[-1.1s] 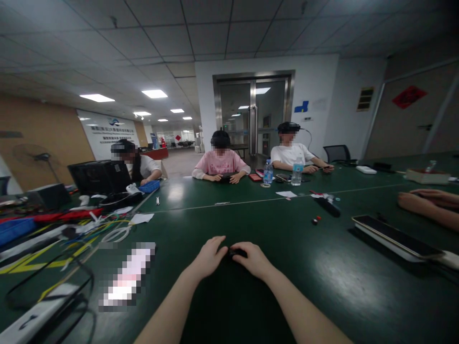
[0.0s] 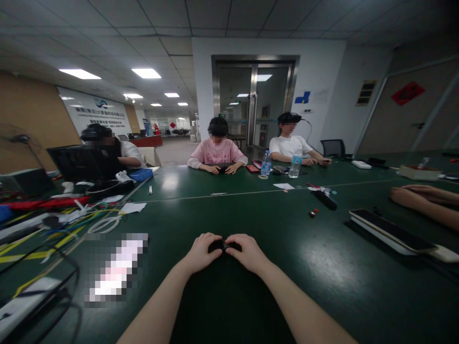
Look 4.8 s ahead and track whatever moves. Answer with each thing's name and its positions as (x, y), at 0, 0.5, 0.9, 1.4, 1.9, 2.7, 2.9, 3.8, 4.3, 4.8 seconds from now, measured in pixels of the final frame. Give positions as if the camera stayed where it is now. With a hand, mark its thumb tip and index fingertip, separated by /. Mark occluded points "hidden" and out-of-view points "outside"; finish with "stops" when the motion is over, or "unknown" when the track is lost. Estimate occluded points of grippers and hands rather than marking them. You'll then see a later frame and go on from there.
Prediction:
tiny grey metallic insert: (224, 246) (225, 243) (232, 236) (241, 228) (247, 223) (247, 223) (246, 223) (225, 244) stops
right hand: (228, 250)/(225, 244) (229, 246)/(227, 240) (234, 238)/(232, 233) (245, 227)/(242, 222) (252, 223)/(247, 220) (251, 224)/(247, 220) (250, 225)/(247, 220) (230, 248)/(227, 240) (234, 245)/(229, 234) (241, 236)/(235, 231)

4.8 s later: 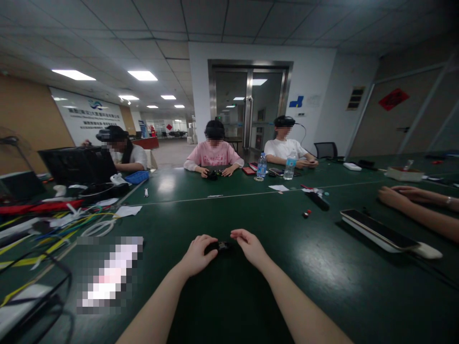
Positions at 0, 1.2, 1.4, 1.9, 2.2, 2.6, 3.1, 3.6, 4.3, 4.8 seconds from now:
right hand: (237, 238)/(231, 233) (236, 240)/(230, 237) (236, 239)/(230, 237) (237, 239)/(230, 237) (236, 240)/(230, 237) (236, 240)/(229, 237) (236, 241)/(229, 237) (236, 241)/(229, 238) (228, 250)/(222, 243) (228, 250)/(223, 241)

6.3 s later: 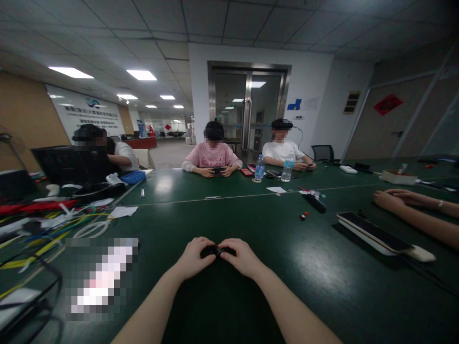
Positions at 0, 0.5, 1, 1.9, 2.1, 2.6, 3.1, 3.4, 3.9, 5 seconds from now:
tiny grey metallic insert: (219, 250) (219, 247) (228, 235) (242, 225) (242, 225) (241, 226) (240, 226) (240, 227) (236, 231) (218, 249)
right hand: (223, 254)/(218, 247) (223, 251)/(219, 245) (231, 237)/(228, 231) (247, 225)/(241, 224) (246, 226)/(241, 224) (245, 227)/(241, 224) (243, 228)/(241, 224) (243, 228)/(241, 224) (239, 231)/(236, 226) (222, 252)/(219, 242)

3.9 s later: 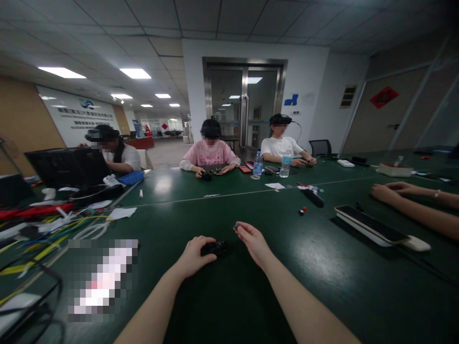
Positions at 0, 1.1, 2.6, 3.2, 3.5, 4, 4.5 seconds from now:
tiny grey metallic insert: (236, 228) (219, 247) (219, 243) stops
left hand: (215, 257)/(216, 242) (215, 253)/(216, 240) (213, 245)/(218, 238) stops
right hand: (239, 229)/(236, 223) (223, 250)/(219, 241) (240, 232)/(236, 226) stops

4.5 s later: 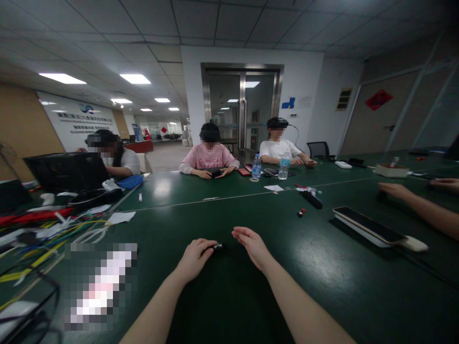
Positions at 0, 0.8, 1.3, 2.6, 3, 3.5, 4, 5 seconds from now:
left hand: (212, 249)/(218, 243) (213, 251)/(214, 243) (214, 253)/(215, 244) (216, 258)/(216, 248) stops
right hand: (239, 235)/(235, 229) (238, 236)/(233, 230) (230, 245)/(225, 238) (221, 257)/(217, 247) (222, 258)/(218, 250) stops

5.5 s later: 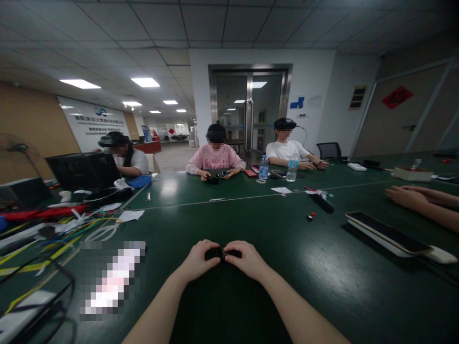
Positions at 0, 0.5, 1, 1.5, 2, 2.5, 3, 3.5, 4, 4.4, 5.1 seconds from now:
tiny grey metallic insert: (224, 252) (224, 252) (224, 249) (241, 234) (249, 228) (251, 228) (251, 228) (249, 228) (248, 229) (248, 229) (245, 231)
right hand: (227, 258)/(224, 251) (227, 257)/(224, 251) (228, 253)/(226, 247) (243, 234)/(242, 228) (252, 229)/(252, 225) (255, 228)/(253, 225) (255, 227)/(253, 225) (253, 229)/(252, 225) (251, 230)/(250, 226) (251, 230)/(250, 226) (247, 232)/(245, 227)

